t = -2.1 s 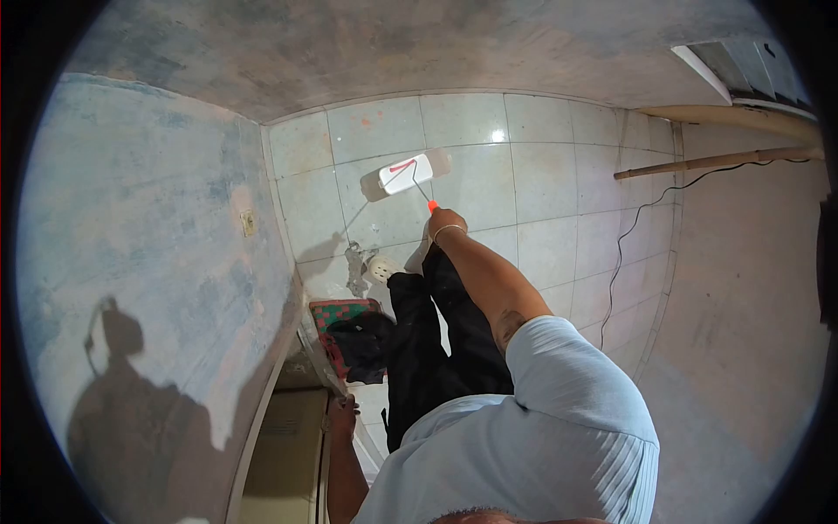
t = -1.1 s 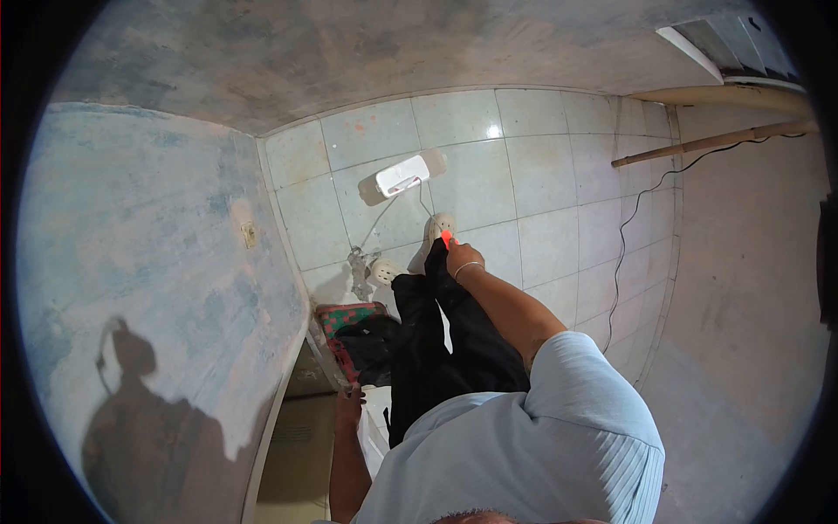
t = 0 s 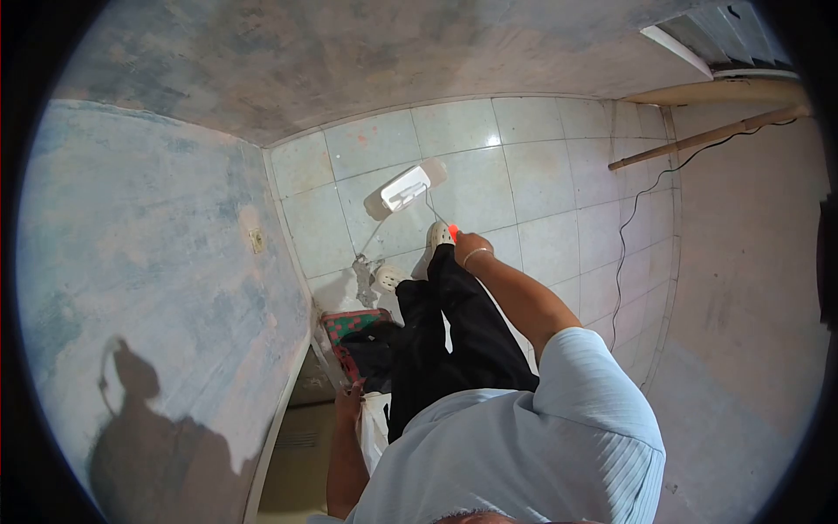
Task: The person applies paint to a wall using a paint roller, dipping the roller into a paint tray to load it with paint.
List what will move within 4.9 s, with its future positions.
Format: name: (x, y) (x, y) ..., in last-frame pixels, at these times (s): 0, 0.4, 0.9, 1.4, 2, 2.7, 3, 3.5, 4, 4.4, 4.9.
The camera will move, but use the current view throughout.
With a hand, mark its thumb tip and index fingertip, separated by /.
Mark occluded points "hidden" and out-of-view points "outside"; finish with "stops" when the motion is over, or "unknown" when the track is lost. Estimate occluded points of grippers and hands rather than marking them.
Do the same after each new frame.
paint roller with orange handle: (439, 216) (424, 196) (421, 190) (443, 211) (455, 222) (454, 233) (451, 244) (445, 245) (449, 235) (453, 224) (455, 219)
right hand: (461, 244)/(462, 245) (438, 216)/(441, 216) (436, 207)/(437, 207) (468, 241)/(469, 238) (484, 257)/(485, 255) (476, 271)/(475, 263) (472, 282)/(471, 271) (465, 279)/(467, 274) (471, 272)/(472, 268) (471, 251)/(472, 250) (471, 247)/(473, 248)

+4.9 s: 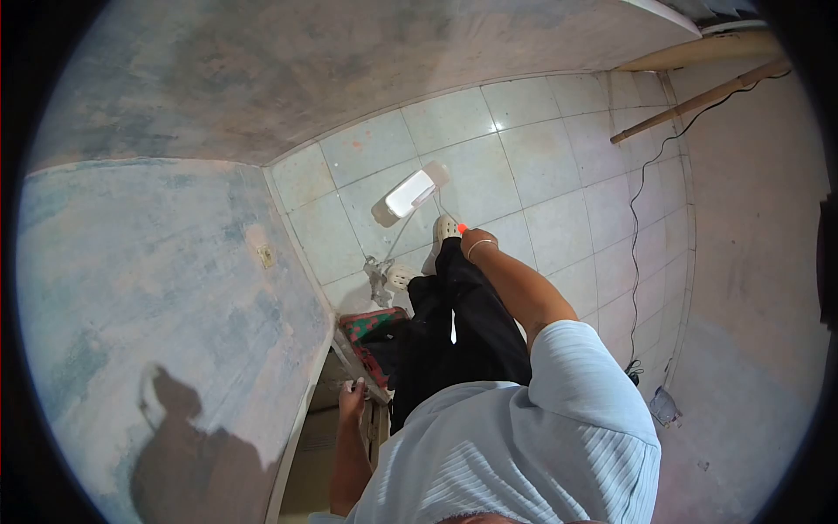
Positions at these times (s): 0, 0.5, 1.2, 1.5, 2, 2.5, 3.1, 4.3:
paint roller with orange handle: (449, 215) (451, 213) (469, 198) (433, 164) (291, 131) (256, 135) (244, 167) (177, 174)
left hand: (361, 380)/(362, 384) (370, 374)/(369, 376) (369, 351)/(369, 354) (405, 271)/(408, 274) (370, 286)/(376, 288) (286, 263)/(294, 271) (259, 175)/(273, 174) (169, 176)/(180, 176)
right hand: (467, 241)/(470, 241) (471, 238)/(474, 241) (516, 237)/(510, 218) (500, 199)/(489, 168) (334, 141)/(338, 133) (281, 147)/(290, 129) (254, 200)/(268, 170) (484, 243)/(498, 228)

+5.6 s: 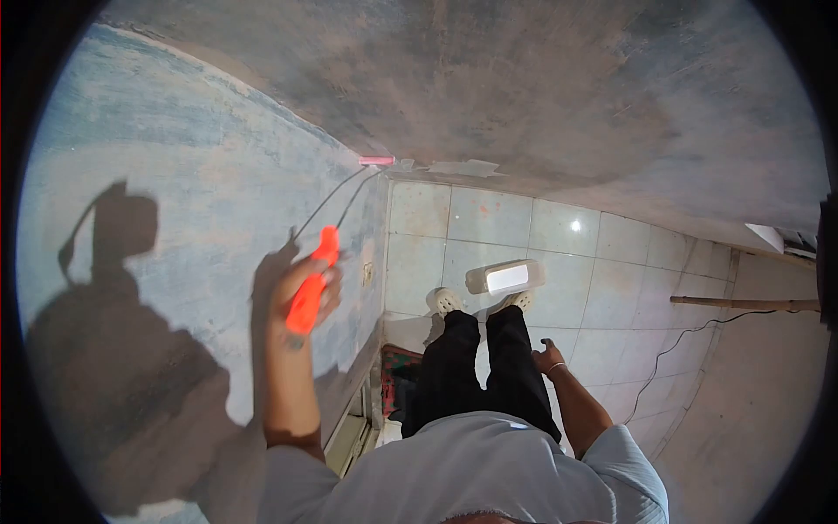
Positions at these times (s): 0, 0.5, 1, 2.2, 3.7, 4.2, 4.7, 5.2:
paint roller with orange handle: (338, 225) (359, 227) (395, 196) (357, 202) (393, 209) (317, 316) (317, 297) (399, 286)
left hand: (318, 261)/(343, 256) (341, 258)/(361, 263) (390, 203)/(393, 206) (349, 217)/(355, 220) (394, 223)/(402, 226) (288, 384)/(335, 355) (291, 355)/(330, 340) (416, 317)/(424, 314)
right hand: (533, 352)/(545, 341) (543, 348)/(553, 339) (531, 346)/(541, 335) (535, 347)/(545, 340) (462, 317)/(460, 316) (430, 322)/(423, 319) (487, 332)/(493, 323) (403, 336)/(404, 342)

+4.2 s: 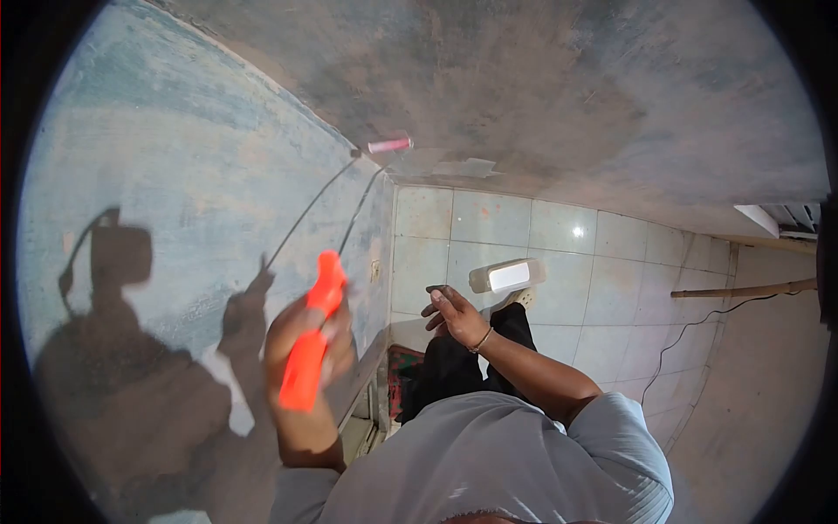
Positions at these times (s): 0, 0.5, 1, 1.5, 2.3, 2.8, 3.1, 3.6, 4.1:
paint roller with orange handle: (340, 252) (341, 239) (407, 254) (357, 273) (369, 220) (368, 213) (363, 222) (377, 216) (388, 208)
left hand: (311, 309)/(353, 291) (315, 288)/(348, 280) (422, 284)/(430, 283) (357, 299)/(371, 325) (361, 232)/(369, 247) (360, 226)/(368, 236) (360, 244)/(369, 260) (369, 237)/(385, 239) (380, 222)/(393, 223)
right hand: (435, 292)/(428, 294) (488, 310)/(494, 304) (411, 294)/(411, 306) (358, 317)/(360, 335) (360, 238)/(361, 247) (358, 233)/(360, 239) (357, 256)/(358, 262) (369, 244)/(370, 248) (379, 225)/(380, 227)

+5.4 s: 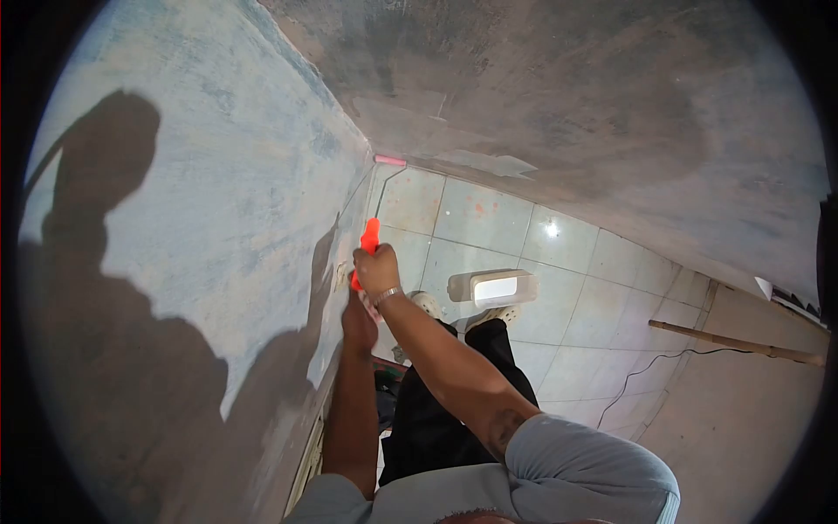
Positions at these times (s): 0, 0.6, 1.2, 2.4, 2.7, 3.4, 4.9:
paint roller with orange handle: (376, 216) (368, 283) (402, 205) (401, 179) (377, 153) (377, 173) (432, 182)
left hand: (348, 284)/(368, 277) (395, 399)/(399, 392) (400, 323)/(397, 314) (396, 303)/(391, 293) (400, 306)/(394, 296) (395, 309)/(390, 298) (406, 289)/(402, 278)
right hand: (356, 251)/(361, 257) (348, 332)/(356, 326) (411, 305)/(418, 294) (403, 253)/(404, 245) (386, 241)/(388, 235) (385, 252)/(387, 245) (420, 268)/(416, 265)

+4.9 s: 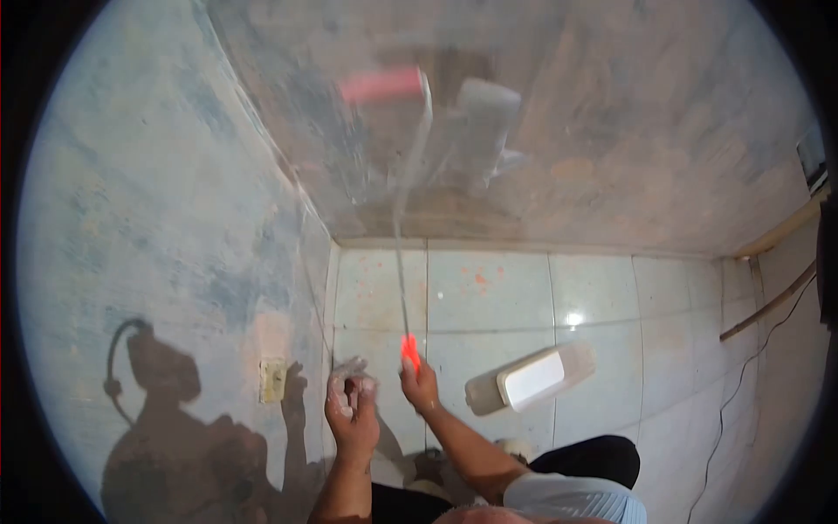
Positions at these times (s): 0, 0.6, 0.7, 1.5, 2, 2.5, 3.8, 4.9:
paint roller with orange handle: (397, 229) (396, 174) (417, 208) (491, 180) (473, 161) (445, 98) (486, 170) (411, 216)
left hand: (369, 380)/(359, 362) (398, 377)/(389, 357) (399, 367)/(392, 349) (418, 364)/(413, 347) (424, 366)/(417, 349) (412, 360)/(405, 342) (384, 345)/(377, 330) (350, 365)/(342, 350)
right hand: (408, 363)/(403, 363) (418, 329)/(413, 334) (430, 347)/(425, 351) (463, 326)/(452, 343) (471, 319)/(463, 334) (459, 284)/(451, 290) (471, 319)/(463, 333) (422, 340)/(419, 342)

